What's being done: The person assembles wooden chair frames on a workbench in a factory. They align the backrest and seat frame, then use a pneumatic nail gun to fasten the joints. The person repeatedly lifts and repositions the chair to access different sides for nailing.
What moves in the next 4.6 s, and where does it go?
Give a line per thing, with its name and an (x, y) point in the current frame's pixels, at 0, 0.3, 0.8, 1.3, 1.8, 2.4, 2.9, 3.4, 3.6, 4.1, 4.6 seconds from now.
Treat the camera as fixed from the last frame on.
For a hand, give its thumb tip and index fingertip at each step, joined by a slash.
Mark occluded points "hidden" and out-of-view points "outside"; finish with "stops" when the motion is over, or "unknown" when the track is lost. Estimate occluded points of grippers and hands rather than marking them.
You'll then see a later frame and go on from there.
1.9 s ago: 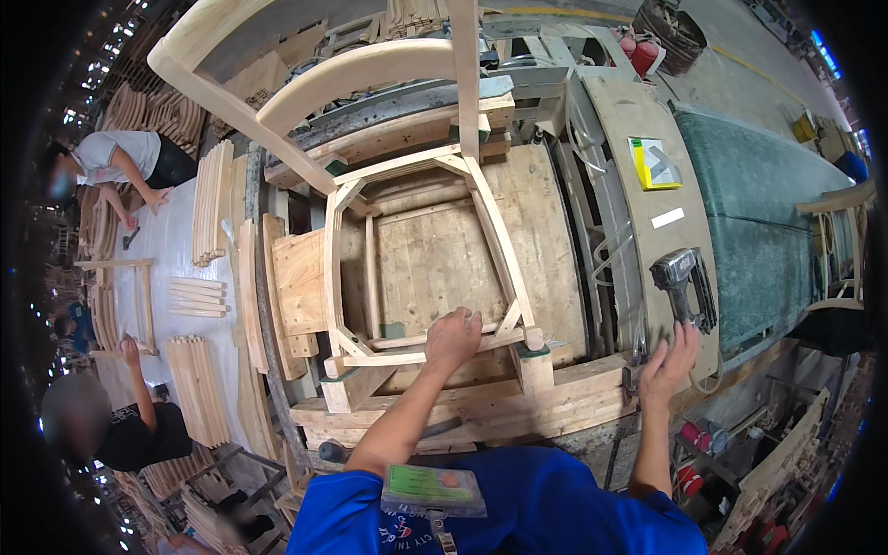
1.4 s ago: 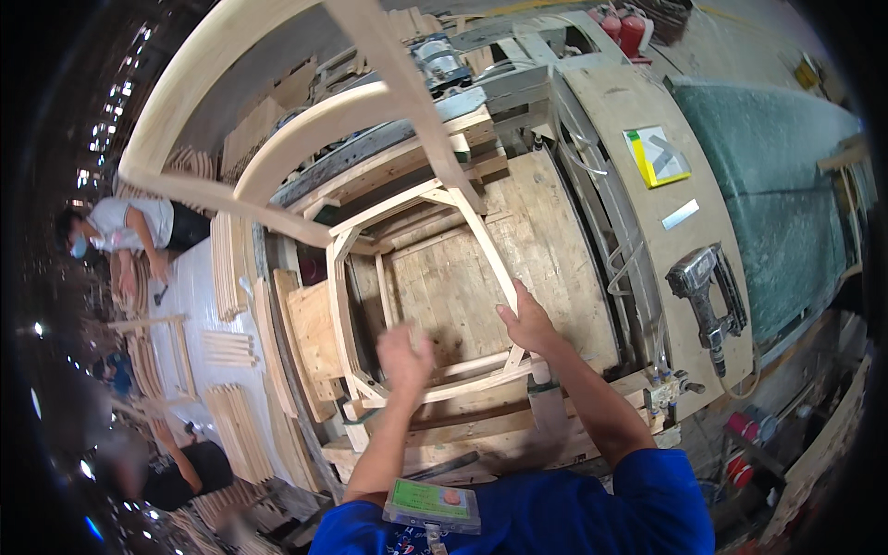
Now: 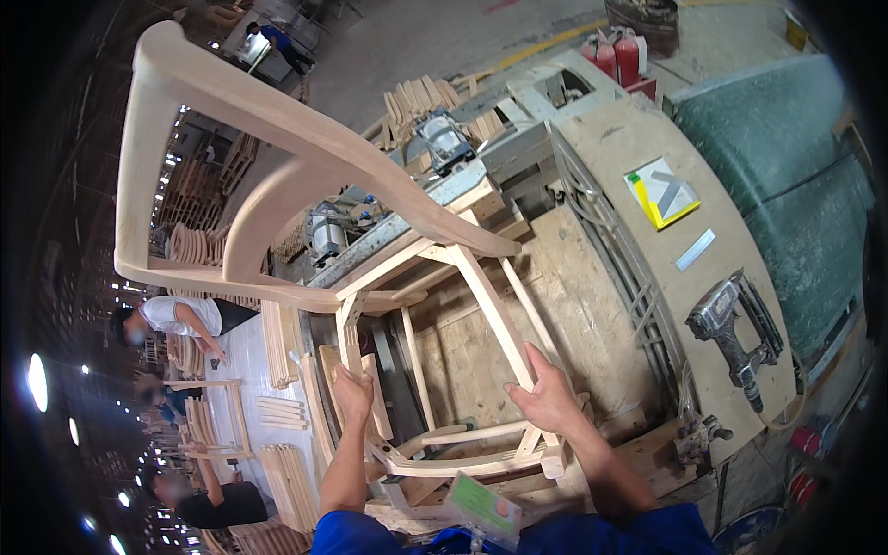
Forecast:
wooden chair frame with corner braces: (402, 298) (383, 293) (316, 362) (297, 517) outside outside hidden hidden hidden hidden hidden
left hand: (365, 373)/(349, 368) (355, 381)/(338, 374) (315, 415)/(298, 409) (258, 437)/(226, 432) (254, 464)/(233, 456) (262, 479)/(230, 465) outside unknown
right hand: (509, 386)/(528, 342) (495, 410)/(524, 350) outside/(519, 488) outside unknown

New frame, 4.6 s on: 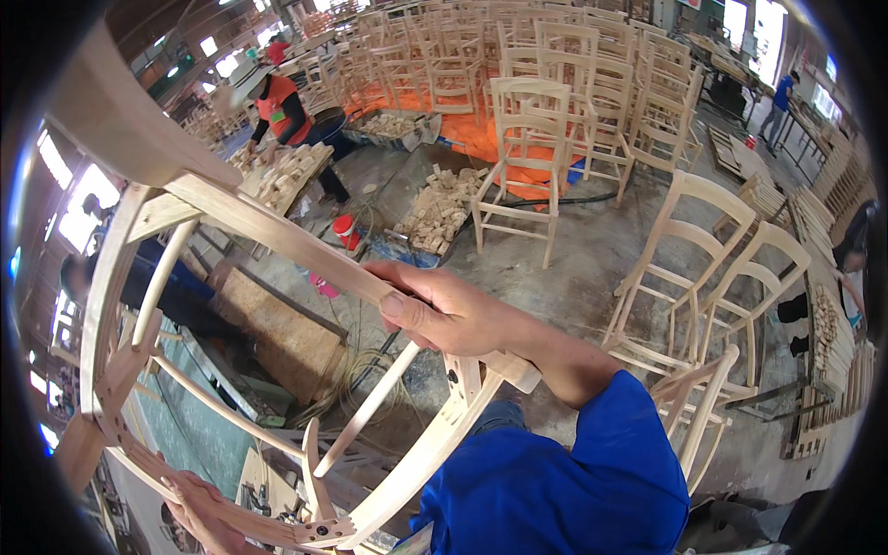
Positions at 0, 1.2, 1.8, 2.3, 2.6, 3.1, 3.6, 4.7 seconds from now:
wooden chair frame with corner braces: (243, 326) (482, 91) (595, 49) (649, 46) (666, 58) (680, 94) (677, 119) (658, 142)
left hand: (168, 477)/(160, 456) (385, 116)/(380, 116) (539, 32)/(538, 32) (605, 32)/(606, 34) (631, 50)/(629, 52) (652, 98)/(650, 98) (652, 135)/(647, 135) (638, 157)/(629, 155)
right hand: (385, 300)/(360, 278) (550, 140)/(548, 148) (669, 87)/(669, 91) (707, 77)/(708, 86) (714, 83)/(719, 91) (718, 122)/(721, 128) (701, 161)/(702, 163) (679, 184)/(684, 186)

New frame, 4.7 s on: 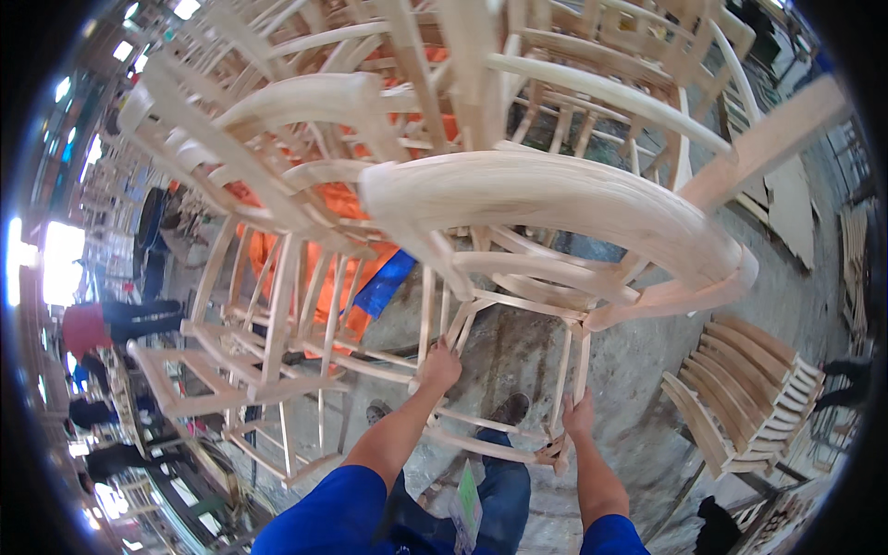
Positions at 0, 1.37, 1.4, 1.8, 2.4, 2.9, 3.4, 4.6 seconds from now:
wooden chair frame with corner braces: (520, 312) hidden hidden (536, 370) stops
left hand: (452, 350)/(438, 332) outside/(321, 553) outside outside outside outside outside outside
right hand: (564, 396)/(582, 384) (295, 440)/(301, 439) (291, 442)/(297, 441) (250, 498)/(254, 493) (284, 554)/(286, 549) outside/(297, 551) (293, 548)/(295, 545) outside

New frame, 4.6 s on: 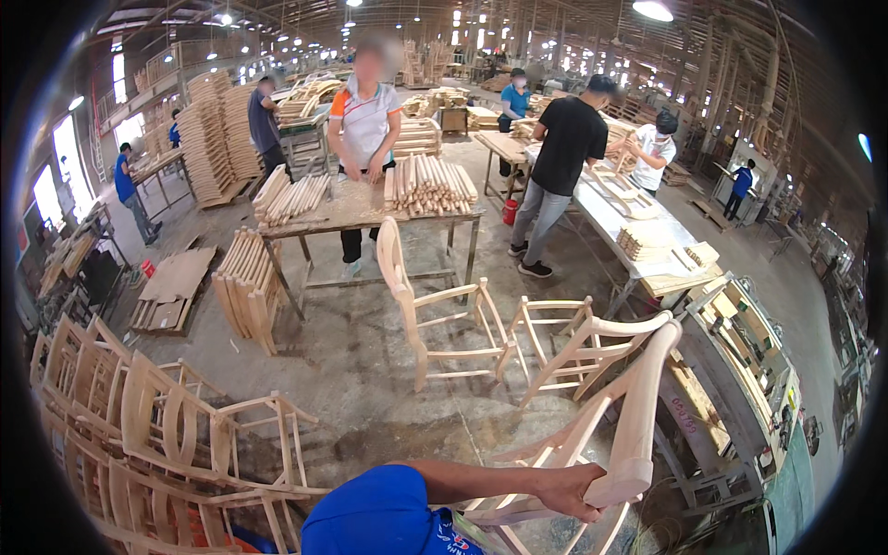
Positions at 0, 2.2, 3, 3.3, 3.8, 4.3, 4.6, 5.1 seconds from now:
wooden chair frame without corner braces: (576, 444) (799, 374) (812, 333) (809, 311) (798, 303) (783, 317) (775, 323) (754, 339)
left hand: (595, 519)/(597, 513) (786, 315)/(797, 269) (815, 272)/(812, 266) (805, 261)/(805, 257) (785, 279)/(786, 271) (770, 298)/(770, 290) (764, 303)/(764, 298) (739, 321)/(739, 316)

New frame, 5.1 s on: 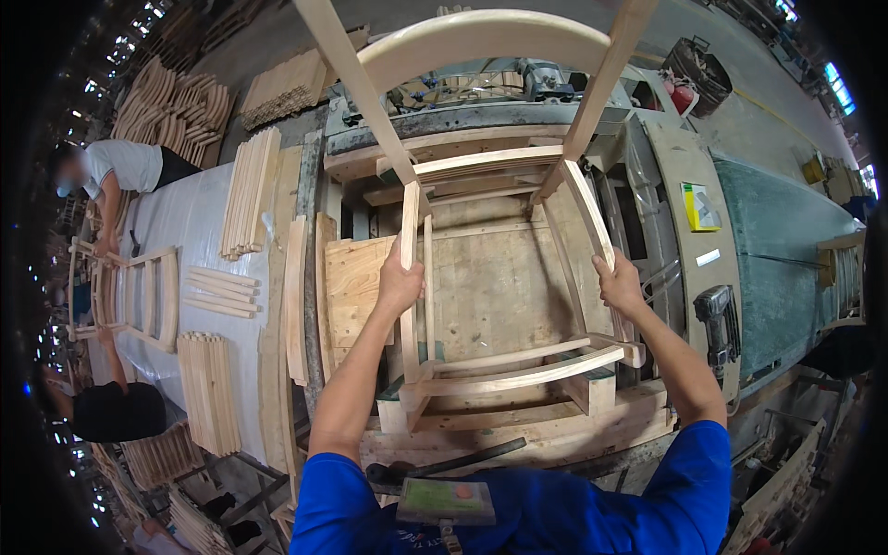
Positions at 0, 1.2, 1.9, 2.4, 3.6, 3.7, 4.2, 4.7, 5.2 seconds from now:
wooden chair frame without corner braces: (497, 215) (479, 238) (487, 252) (483, 249) (484, 242) (485, 241) (479, 246) (482, 247) (492, 241)
metal clamp valve lever: hidden (686, 382) (686, 382) (686, 382) (686, 382) (686, 382) (686, 382) (686, 382) (696, 401)
left hand: (418, 264)/(411, 232) (396, 302)/(380, 259) (410, 283)/(381, 249) (402, 281)/(372, 247) (399, 263)/(361, 238) (400, 262)/(364, 236) (402, 267)/(365, 240) (401, 268)/(365, 240) (512, 329)/(497, 322)
right hand: (594, 258)/(598, 256) (581, 301)/(585, 282) (581, 300)/(585, 289) (579, 309)/(584, 294) (630, 325)/(638, 310) (590, 297)/(596, 287) (576, 275)/(577, 277) (615, 319)/(622, 304) (702, 391)/(708, 386)

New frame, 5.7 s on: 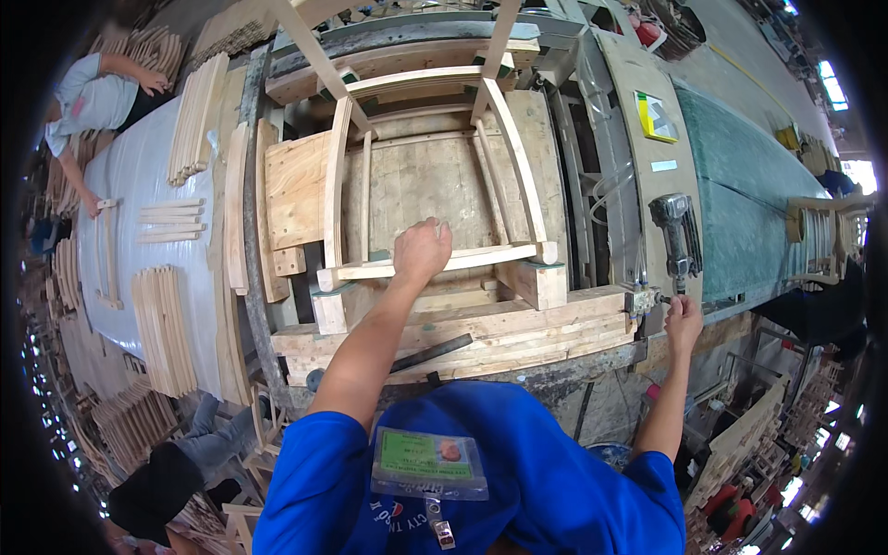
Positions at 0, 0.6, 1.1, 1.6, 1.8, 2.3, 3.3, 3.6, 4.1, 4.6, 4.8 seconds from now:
black rubber mallet: (402, 362) (402, 362) (402, 362) (402, 362) (402, 362) (402, 362) (402, 362) (402, 362) (445, 375) hidden (657, 299)
left hand: (445, 224)/(435, 228) (450, 227)/(436, 231) (337, 167)/(314, 141) (335, 175)/(313, 142) (333, 170)/(316, 144) (332, 168)/(315, 143) (393, 213)/(373, 189) (417, 342)/(403, 336) (443, 394)/(438, 373) (402, 333)/(399, 326) (424, 330)/(422, 325)
right hand: (675, 297)/(676, 298) (599, 243)/(599, 240) (671, 301)/(677, 298) (669, 304)/(673, 302) (670, 306)/(674, 302) (669, 306)/(674, 301) (679, 288)/(682, 280) (520, 363)/(519, 354) (442, 389)/(445, 369) unknown

